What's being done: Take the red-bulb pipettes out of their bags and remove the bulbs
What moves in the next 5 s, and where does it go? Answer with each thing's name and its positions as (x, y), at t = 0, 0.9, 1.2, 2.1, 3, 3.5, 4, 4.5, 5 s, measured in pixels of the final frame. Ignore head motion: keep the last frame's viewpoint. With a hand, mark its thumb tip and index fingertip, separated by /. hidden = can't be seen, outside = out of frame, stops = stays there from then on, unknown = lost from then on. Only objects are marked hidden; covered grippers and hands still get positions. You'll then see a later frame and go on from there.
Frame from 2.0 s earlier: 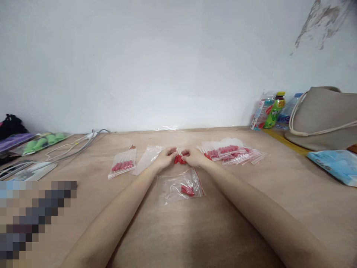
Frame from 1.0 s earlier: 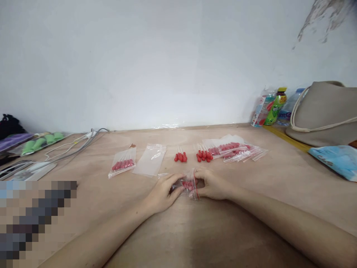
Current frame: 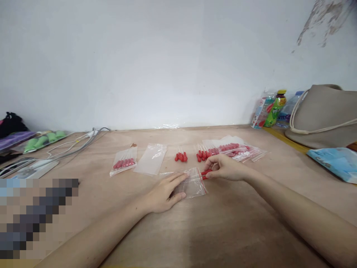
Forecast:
clear zip bag: (186, 185) (186, 185) (187, 185) (179, 194) (150, 164) stops
clear zip bag: (124, 161) (124, 161) (124, 161) (124, 161) (127, 157) (123, 148) (202, 201) (203, 196) (204, 189)
bunch of red-bulb pipettes: (205, 173) (181, 152) (179, 155) (176, 155) stops
left hand: (184, 195)/(190, 175) (185, 195)/(190, 179) (185, 196)/(190, 180) (177, 184)/(176, 178) (134, 156)/(125, 154) (116, 145)/(119, 143) (204, 194)/(207, 193) (189, 188)/(181, 171) (193, 182)/(183, 170)
right hand: (206, 177)/(204, 173) (183, 153)/(179, 155) (179, 156)/(176, 158) (198, 193)/(194, 192) (201, 184)/(197, 184) (201, 185)/(197, 185) (207, 179)/(205, 179) (203, 184)/(201, 180) (202, 180)/(198, 177)

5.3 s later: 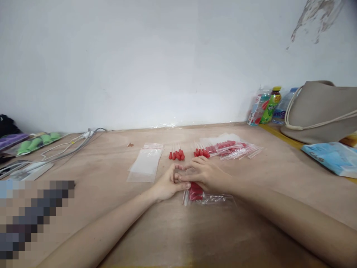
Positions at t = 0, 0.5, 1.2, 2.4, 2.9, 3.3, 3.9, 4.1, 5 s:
clear zip bag: (205, 194) (204, 194) (205, 192) (200, 185) (201, 183) (201, 184) (194, 180) stops
bunch of red-bulb pipettes: hidden hidden hidden (189, 188) (190, 188) (189, 187) (182, 175) (172, 174) (170, 153)
left hand: (193, 185)/(185, 171) (191, 180)/(186, 170) (181, 181)/(189, 183) (190, 193)/(193, 188) (189, 196)/(190, 191) (188, 193)/(193, 191) (184, 179)/(183, 174) (169, 174)/(170, 170) (168, 155)/(171, 154)
right hand: (191, 179)/(179, 181) (193, 180)/(187, 184) (197, 176)/(194, 180) (204, 192)/(200, 181) (204, 192)/(200, 180) (204, 191)/(200, 181) (204, 190)/(197, 180) stops

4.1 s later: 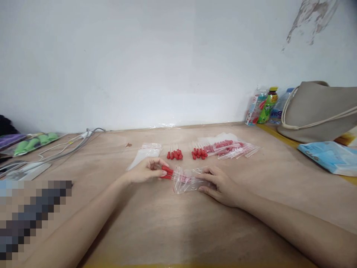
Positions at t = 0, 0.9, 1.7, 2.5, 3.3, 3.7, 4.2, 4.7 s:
bunch of red-bulb pipettes: (168, 173) (168, 153) stops
bunch of red-bulb pipettes: (185, 179) (185, 179) (185, 179) (184, 182) (154, 140) (169, 150) (164, 154) (163, 156)
left hand: (167, 173)/(168, 169) (166, 154)/(169, 154) (154, 159)/(152, 153) (183, 186)/(181, 182) (153, 142)/(157, 140) (169, 153)/(175, 151) (164, 156)/(167, 156) (183, 183)/(190, 170)
right hand: (202, 189)/(195, 178) (201, 188)/(195, 178) (202, 188)/(195, 178) (203, 189)/(198, 185) (203, 188)/(197, 183) (203, 188)/(197, 184) (202, 188)/(196, 183) (201, 199)/(192, 174)

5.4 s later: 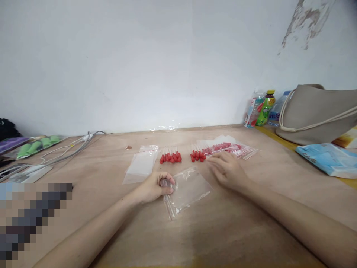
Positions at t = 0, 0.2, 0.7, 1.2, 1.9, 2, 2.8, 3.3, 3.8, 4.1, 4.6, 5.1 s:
clear zip bag: (186, 191) (166, 163) (145, 159) (140, 164) stops
clear zip bag: (221, 145) (222, 146) (226, 144) (197, 176) (184, 190) (184, 190) (183, 191) (180, 192) (181, 192) (181, 188) (182, 188) (182, 184)
left hand: (176, 191)/(174, 186) (158, 165)/(157, 163) (145, 164)/(144, 157) (169, 173)/(186, 172) (181, 183)/(187, 174) (188, 184)/(195, 176) (190, 180)/(194, 184) (189, 181)/(192, 182) (191, 186)/(190, 187) (184, 180)/(187, 180) (185, 193)/(186, 175) (184, 194)/(184, 172)
right hand: (212, 166)/(207, 162) (230, 150)/(225, 144) (237, 143)/(236, 145) (214, 155)/(216, 159) (197, 184)/(196, 173) (197, 185)/(197, 172) (197, 182)/(198, 174) (197, 185)/(193, 188) (200, 183)/(200, 189) (199, 187)/(199, 191) (196, 185)/(190, 183) (189, 188)/(186, 177)

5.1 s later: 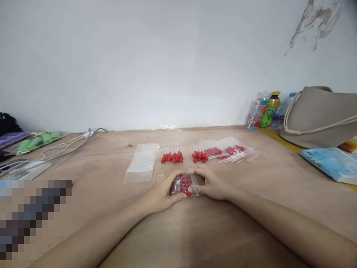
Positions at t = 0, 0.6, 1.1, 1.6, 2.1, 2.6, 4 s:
bunch of red-bulb pipettes: (187, 181) (188, 181) (203, 164) (192, 148) (188, 156) stops
left hand: (185, 195)/(185, 173) (185, 194)/(186, 174) (183, 193)/(184, 173) (184, 194)/(185, 176) (184, 194)/(186, 176) (181, 187)/(185, 178) (181, 187)/(186, 176)
right hand: (190, 189)/(187, 177) (188, 186)/(183, 181) (208, 163)/(204, 160) (195, 149)/(189, 149) (190, 155)/(188, 151) (196, 181)/(194, 183) (192, 191)/(189, 185)

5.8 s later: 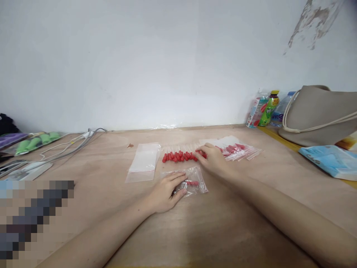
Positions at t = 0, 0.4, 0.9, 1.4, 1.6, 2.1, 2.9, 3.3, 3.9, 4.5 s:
clear zip bag: (189, 182) (187, 182) (189, 181) (192, 188) (191, 186) (189, 186) (169, 169) (146, 160) (143, 163) (143, 163)
clear zip bag: (213, 148) (213, 148) (213, 148) (213, 148) (213, 148) (213, 148) (213, 148) (225, 143) (195, 180) (184, 194)
red-bulb pipette: (191, 183) (192, 183) (206, 167) (202, 143) (199, 150) (203, 153) stops
left hand: (186, 191)/(190, 176) (186, 190)/(190, 173) (184, 190)/(192, 175) (191, 205)/(200, 188) (191, 205)/(198, 186) (187, 191)/(195, 180) (163, 166)/(159, 168) (140, 164)/(135, 157) (174, 175)/(175, 164) (187, 183)/(195, 177)
right hand: (196, 153)/(196, 154) (199, 184)/(197, 183) (212, 164)/(214, 166) (203, 145)/(203, 145) (195, 150)/(197, 151) (204, 192)/(198, 187) (219, 153)/(217, 155) (234, 139)/(231, 140) (203, 160)/(205, 165) (198, 190)/(196, 179)

